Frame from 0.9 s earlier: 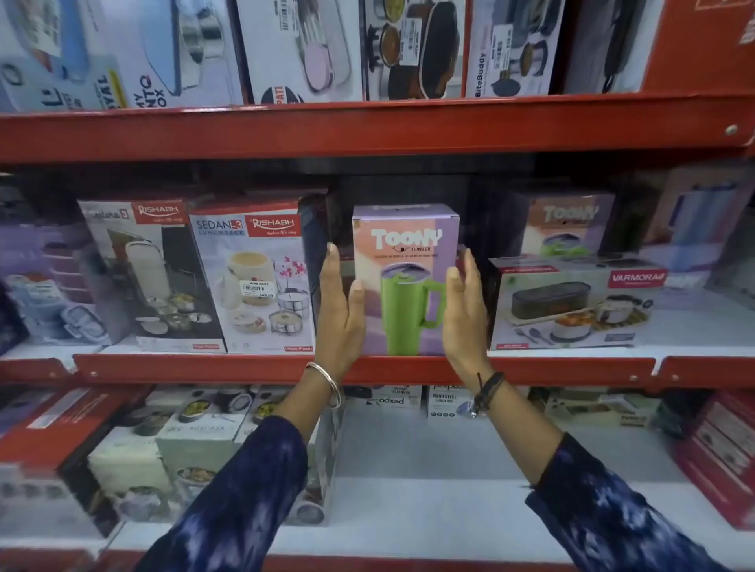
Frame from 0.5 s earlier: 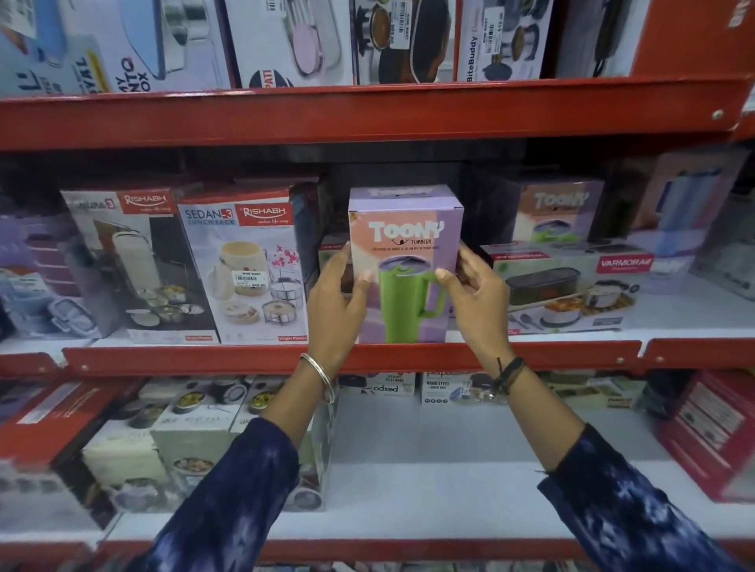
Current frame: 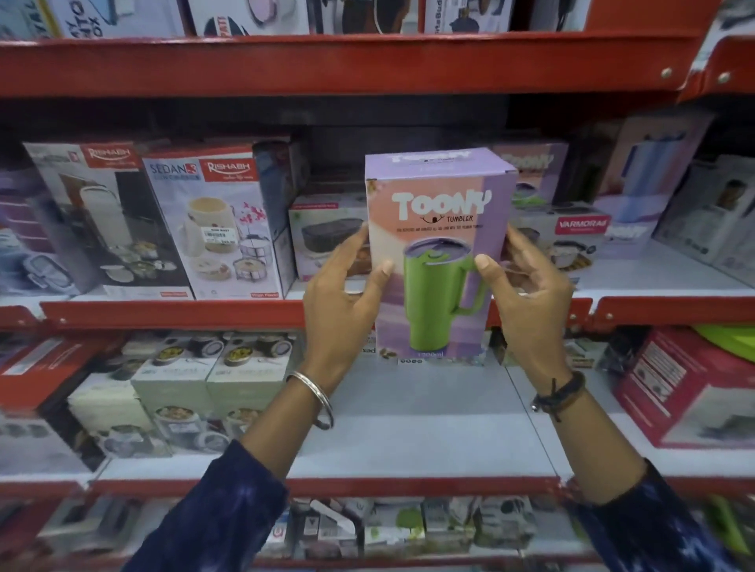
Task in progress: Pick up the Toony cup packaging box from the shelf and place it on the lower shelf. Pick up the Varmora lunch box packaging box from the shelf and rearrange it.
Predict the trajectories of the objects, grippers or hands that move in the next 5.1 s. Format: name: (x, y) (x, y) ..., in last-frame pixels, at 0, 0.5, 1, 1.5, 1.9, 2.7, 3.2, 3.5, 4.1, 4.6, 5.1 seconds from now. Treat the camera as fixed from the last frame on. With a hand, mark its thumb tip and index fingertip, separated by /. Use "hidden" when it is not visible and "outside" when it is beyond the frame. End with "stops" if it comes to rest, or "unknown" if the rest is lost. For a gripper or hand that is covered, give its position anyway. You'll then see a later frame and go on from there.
purple Toony green tumbler box: (436, 259) (465, 373) (446, 401) stops
white Varmora lunch box carton: (559, 245) (559, 245) (559, 245) (559, 245) (530, 246) (475, 257) (448, 267) (402, 228) (361, 254) stops
left hand: (387, 260)/(365, 223) (423, 393)/(417, 359) (407, 419)/(410, 385) (434, 372)/(428, 351) (461, 261)/(439, 240) (379, 269)/(365, 250) (351, 278)/(342, 260) (339, 264)/(310, 227) (348, 277)/(326, 239) (345, 307)/(346, 286) (408, 414)/(391, 385)
right hand: (482, 256)/(508, 218) (505, 391)/(514, 359) (474, 413)/(477, 400) (508, 367)/(515, 354) (584, 255)/(607, 236) (553, 269)/(574, 235) (525, 276)/(540, 251) (463, 243)/(492, 222) (424, 269)/(434, 231) (458, 289)/(466, 267) (489, 392)/(483, 382)

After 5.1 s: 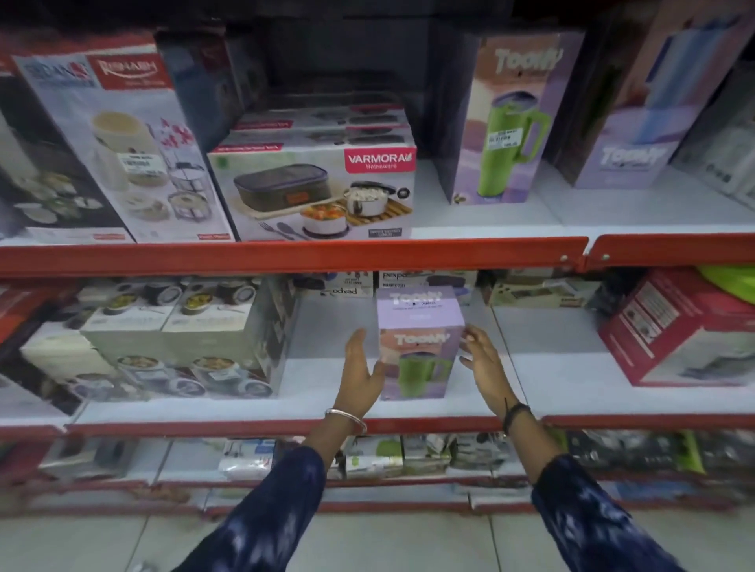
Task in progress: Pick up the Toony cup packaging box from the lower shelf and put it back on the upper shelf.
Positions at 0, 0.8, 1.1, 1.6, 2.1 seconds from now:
purple Toony green tumbler box: (419, 347) (440, 339) (446, 324) (465, 309) (584, 111)
left hand: (381, 361)/(365, 331) (390, 349)/(381, 319) (389, 309)/(386, 286) (408, 286)/(417, 264) (495, 147)/(484, 90)
right hand: (467, 338)/(462, 327) (493, 341)/(494, 309) (504, 310)/(511, 277) (525, 293)/(532, 260) (604, 156)/(644, 105)

